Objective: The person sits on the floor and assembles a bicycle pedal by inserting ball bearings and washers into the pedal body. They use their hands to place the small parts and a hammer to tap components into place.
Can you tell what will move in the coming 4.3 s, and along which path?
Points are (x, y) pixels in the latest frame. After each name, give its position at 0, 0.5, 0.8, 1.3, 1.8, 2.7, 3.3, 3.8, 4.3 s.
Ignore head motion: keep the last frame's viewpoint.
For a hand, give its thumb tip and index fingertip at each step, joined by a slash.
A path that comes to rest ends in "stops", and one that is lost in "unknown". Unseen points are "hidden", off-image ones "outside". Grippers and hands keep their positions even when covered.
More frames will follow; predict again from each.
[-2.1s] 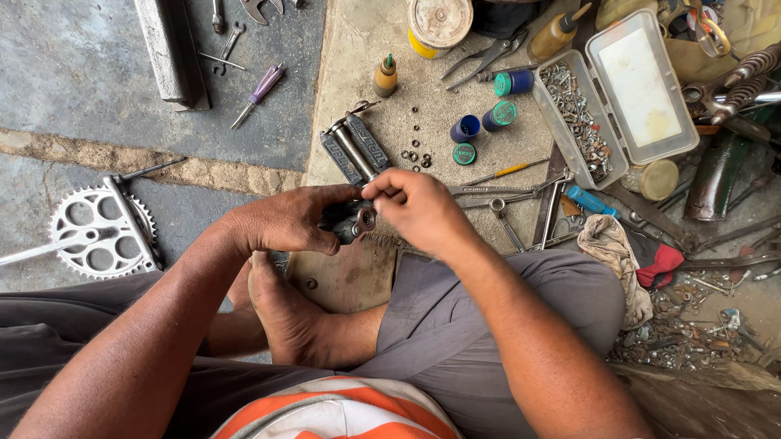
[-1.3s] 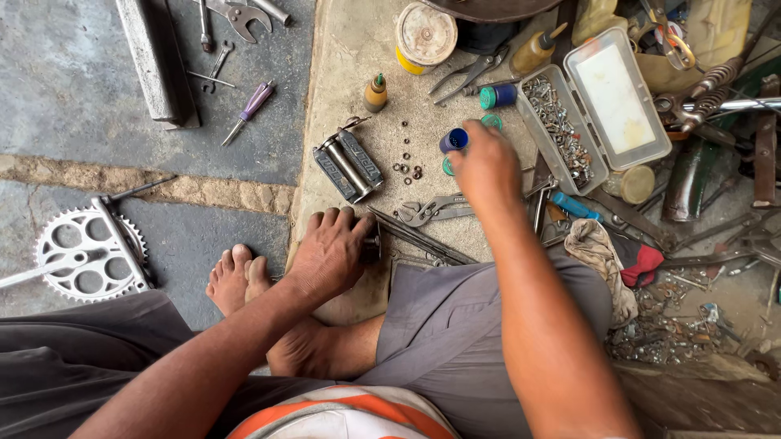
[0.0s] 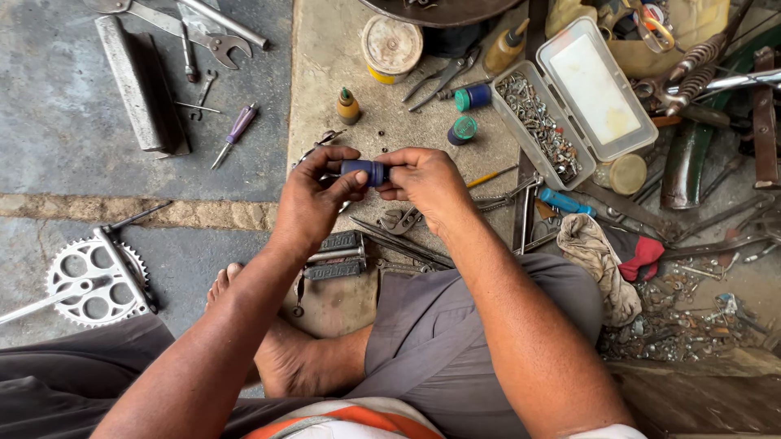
black bicycle pedal with metal bracket: (334, 255) (334, 255) (334, 255) (334, 255) (334, 255) (304, 262) (294, 252) stops
small open blue jar: (364, 173) (363, 174) (361, 171) (386, 158) (416, 141) stops
left hand: (363, 176)/(357, 158) (365, 177)/(357, 158) (362, 175)/(356, 157) (398, 172)/(391, 141) (406, 181)/(392, 164) (299, 292)/(317, 237) (304, 267)/(293, 247) (310, 271)/(296, 242) (306, 273)/(294, 249)
right hand: (391, 173)/(378, 163) (378, 167)/(375, 163) (396, 159)/(381, 159) (439, 122)/(440, 114) (425, 152)/(420, 146) (360, 213)/(352, 210) (332, 239)/(318, 233) stops

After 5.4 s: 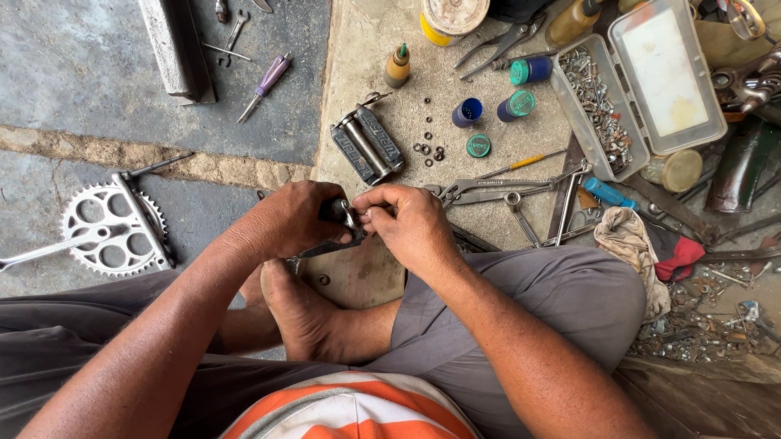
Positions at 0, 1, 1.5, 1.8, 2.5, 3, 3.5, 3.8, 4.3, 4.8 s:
black bicycle pedal with metal bracket: (332, 227) (331, 230) (327, 235) (321, 242) (320, 252) (324, 246) (334, 248) (344, 252) (336, 232) (354, 214)
left hand: (348, 241)/(336, 212) (347, 248)/(343, 222) (351, 251)/(349, 222) (352, 252)/(357, 223) (347, 251)/(363, 227) (354, 243)/(361, 228) (378, 208)/(362, 215) (364, 209)/(373, 210) (354, 237)/(349, 223) (362, 258)/(362, 162)
right hand: (371, 210)/(360, 203) (359, 222)/(357, 210) (376, 211)/(360, 206) (369, 216)/(352, 213) (369, 219)/(351, 216) (367, 221)/(356, 217) (371, 199)/(361, 210) (369, 199)/(358, 212) (372, 186)/(357, 201) (366, 197)/(363, 201)

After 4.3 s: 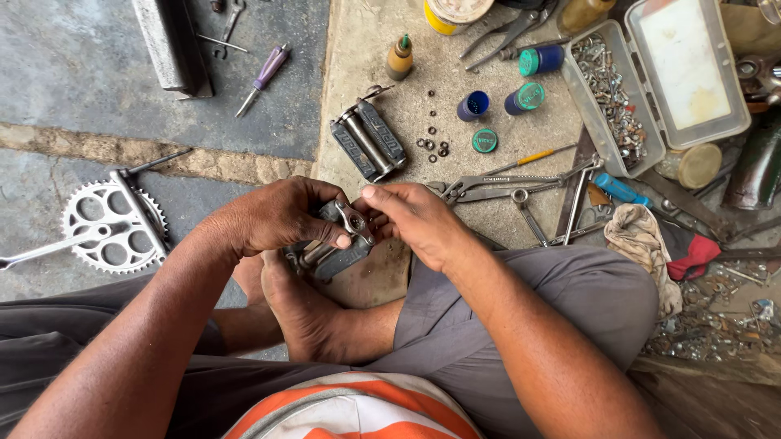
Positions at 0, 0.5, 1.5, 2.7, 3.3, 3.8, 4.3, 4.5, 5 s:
black bicycle pedal with metal bracket: (334, 239) (353, 218) (348, 208) (350, 210) (351, 208) (352, 210) (350, 204) (345, 202) (344, 216)
left hand: (352, 245)/(348, 228) (361, 263)/(361, 164) (345, 221)/(365, 160) (345, 220)/(367, 158) (355, 225)/(367, 160) (358, 229)/(368, 162) (348, 232)/(364, 157) (337, 228)/(357, 151) (330, 246)/(349, 187)
right hand: (371, 190)/(356, 205) (366, 200)/(363, 204) (366, 205)/(375, 188) (367, 207)/(378, 190) (365, 211)/(376, 190) (362, 214)/(377, 194) (381, 194)/(379, 188) (393, 190)/(377, 178) (382, 201)/(365, 191)

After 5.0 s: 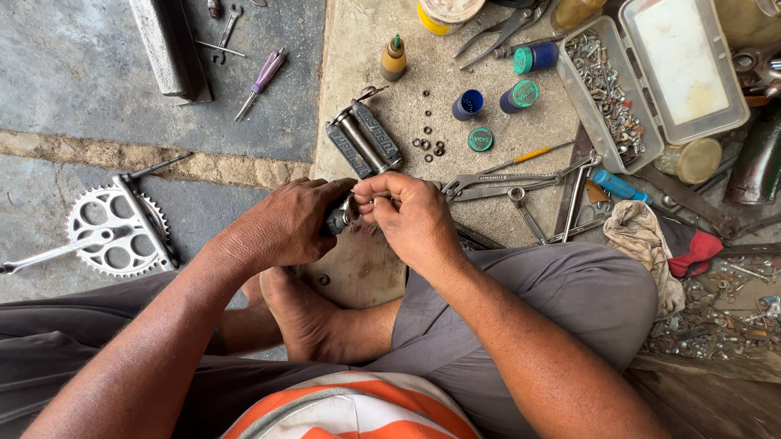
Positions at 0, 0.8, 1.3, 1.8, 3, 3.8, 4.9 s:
left hand: (325, 245)/(344, 186) (327, 241)/(349, 190) (329, 243)/(350, 194) (329, 245)/(352, 191) (325, 248)/(349, 199) (331, 248)/(353, 202) (328, 253)/(360, 206)
right hand: (377, 199)/(360, 190) (364, 200)/(359, 191) (366, 200)/(361, 192) (378, 195)/(363, 188) (378, 197)/(368, 187) (366, 205)/(362, 195) (365, 214)/(362, 205)

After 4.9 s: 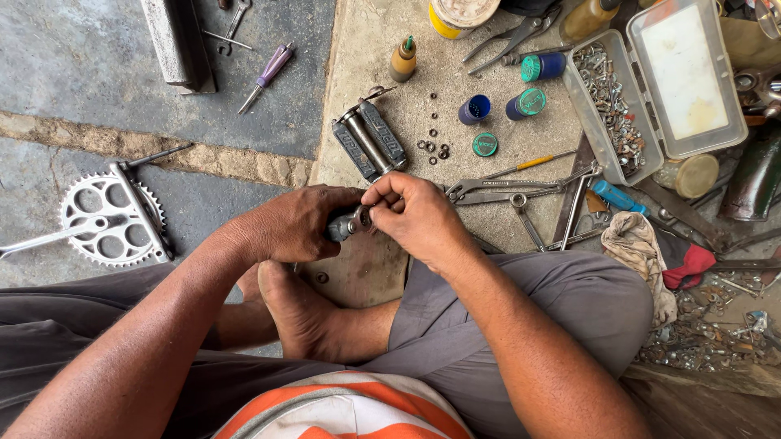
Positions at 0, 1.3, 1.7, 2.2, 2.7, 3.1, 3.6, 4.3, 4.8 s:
black bicycle pedal with metal bracket: (347, 223) (253, 161) (273, 155) (298, 200) (382, 210) (373, 237) stops
steel rail anvil block: (177, 43) (177, 43) (177, 43) (177, 43) (177, 43) outside (129, 6) (128, 39) (128, 39)
left hand: (330, 251)/(364, 204) (125, 91)/(251, 111) (163, 96)/(269, 122) (327, 196)/(295, 184) (396, 230)/(343, 175) (195, 68)/(184, 57) (142, 58)/(125, 58) outside (211, 35)/(195, 20)
right hand: (370, 213)/(366, 203) (388, 184)/(379, 187) (382, 183)/(374, 187) (394, 218)/(387, 214) (406, 178)/(397, 175) (406, 175)/(397, 172) (404, 180)/(397, 179) (394, 188)/(389, 190) (390, 190)/(383, 192)

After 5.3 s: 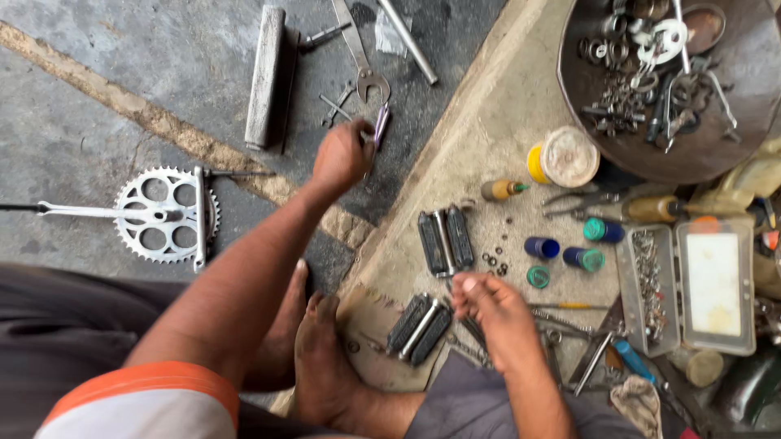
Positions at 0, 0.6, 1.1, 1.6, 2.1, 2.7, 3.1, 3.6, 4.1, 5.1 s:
small open blue jar: (542, 248) (542, 248) (532, 257) (520, 280) (529, 286) (518, 262) (536, 269) (548, 257) stops
bunch of small steel ball bearings: hidden hidden hidden hidden hidden (571, 291) (555, 281) (578, 287) (578, 290) (519, 302)
left hand: (370, 143)/(370, 134) (472, 315)/(485, 283) (555, 281)/(568, 249) (523, 304)/(547, 281) (535, 304)/(554, 285) (525, 282)/(539, 258) (538, 285)/(557, 264) (551, 267)/(563, 246) (441, 327)/(465, 313) (426, 382)/(441, 347)
right hand: (469, 283)/(457, 280) (650, 303)/(618, 291) (611, 289)/(599, 276) (550, 279)/(530, 272) (548, 277)/(531, 272) (595, 285)/(570, 272) (566, 283)/(562, 269) (609, 284)/(584, 268) (603, 282)/(579, 269) (530, 287)/(509, 281)

